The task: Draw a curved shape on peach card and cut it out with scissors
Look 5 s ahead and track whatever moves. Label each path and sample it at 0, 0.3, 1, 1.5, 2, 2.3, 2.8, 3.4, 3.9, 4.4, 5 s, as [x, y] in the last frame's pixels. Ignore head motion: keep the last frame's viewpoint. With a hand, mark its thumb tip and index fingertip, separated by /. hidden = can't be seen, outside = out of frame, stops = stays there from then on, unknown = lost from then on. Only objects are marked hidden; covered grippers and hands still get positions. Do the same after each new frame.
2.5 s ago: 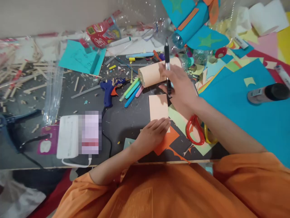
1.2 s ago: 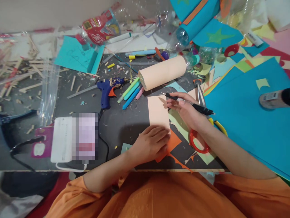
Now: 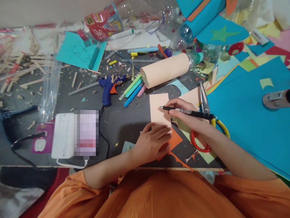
black pen: [187, 112] [181, 117] [176, 119] [175, 119] [175, 120] [175, 120] [177, 118] [179, 117] [181, 116] [183, 115] [195, 106]
right hand: [167, 110]/[166, 108] [159, 117]/[156, 115] [155, 117]/[155, 119] [156, 117]/[155, 118] [156, 117]/[155, 118] [156, 117]/[155, 119] [158, 114]/[157, 115] [160, 112]/[158, 113] [161, 111]/[160, 112] [163, 110]/[163, 112] [171, 103]/[173, 105]

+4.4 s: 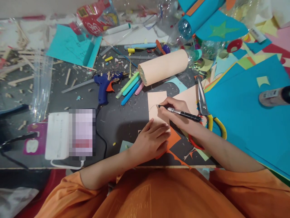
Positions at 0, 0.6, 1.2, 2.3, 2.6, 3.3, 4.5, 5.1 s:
black pen: [181, 113] [193, 105] [190, 101] [185, 106] [186, 105] [188, 104] [190, 100] [193, 95]
left hand: [166, 140]/[171, 136] [165, 139]/[170, 135] [154, 128]/[165, 117] [159, 129]/[166, 119] stops
right hand: [161, 108]/[161, 110] [169, 102]/[171, 104] [165, 98]/[164, 101] [164, 106]/[161, 108] [164, 106]/[163, 109] [166, 104]/[168, 108] [166, 100]/[176, 108] [170, 99]/[180, 107]

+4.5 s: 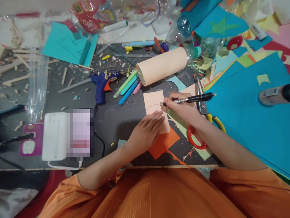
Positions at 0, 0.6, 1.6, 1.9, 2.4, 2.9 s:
black pen: [189, 99] [192, 94] [188, 92] [195, 97] [185, 105] [170, 118]
peach card: [155, 107] [156, 107] [156, 109] [156, 108] [156, 105] [151, 116]
left hand: [158, 128]/[165, 118] [158, 129]/[165, 118] [158, 129]/[165, 118] [164, 134]/[165, 118] [145, 117]/[149, 119] [131, 123]/[136, 127]
right hand: [165, 99]/[175, 107] [169, 98]/[179, 106] [169, 101]/[179, 107] [174, 90]/[163, 96] [167, 96]/[166, 90] [169, 110]/[171, 123]

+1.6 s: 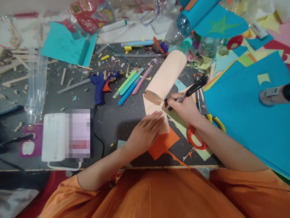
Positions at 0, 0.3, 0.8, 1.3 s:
black pen: [188, 93] [194, 98] [184, 105] [169, 118]
peach card: [156, 109] [156, 108] [155, 105] [150, 117]
bottle wrapped in peach paper: [166, 76] [161, 69] stops
left hand: [158, 129]/[165, 119] [163, 134]/[165, 119] [145, 117]/[149, 120] [130, 124]/[135, 128]
right hand: [169, 101]/[179, 107] [173, 91]/[162, 96] [166, 96]/[166, 90] [169, 111]/[171, 123]

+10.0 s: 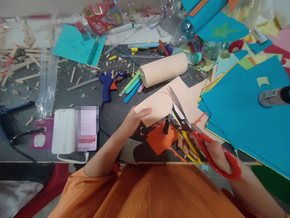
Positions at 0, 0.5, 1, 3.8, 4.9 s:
peach card: [155, 107] [155, 108] [153, 108] [152, 110] [147, 96]
scissors with red and yellow handles: hidden hidden [187, 127] [189, 131] [212, 109]
peach card offcut: [178, 87] [178, 91] [178, 93] [169, 120] [167, 121]
left hand: [154, 108]/[159, 113] [153, 109]/[159, 112] [152, 108]/[155, 111] [150, 105]/[149, 107] [142, 95]/[143, 104]

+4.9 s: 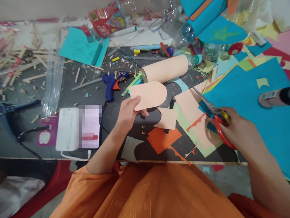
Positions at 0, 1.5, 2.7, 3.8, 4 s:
peach card: [148, 96] [170, 99] [171, 97] [172, 112] [176, 109]
scissors with red and yellow handles: [212, 109] [217, 105] stops
left hand: [143, 94]/[144, 104] [147, 100]/[146, 100] [150, 102]/[147, 97] [164, 115]/[157, 123] [163, 118]/[162, 120]
right hand: [211, 117]/[216, 110] [176, 99]/[180, 106] [179, 97]/[182, 104] [181, 100]/[186, 113] [189, 93]/[184, 110]

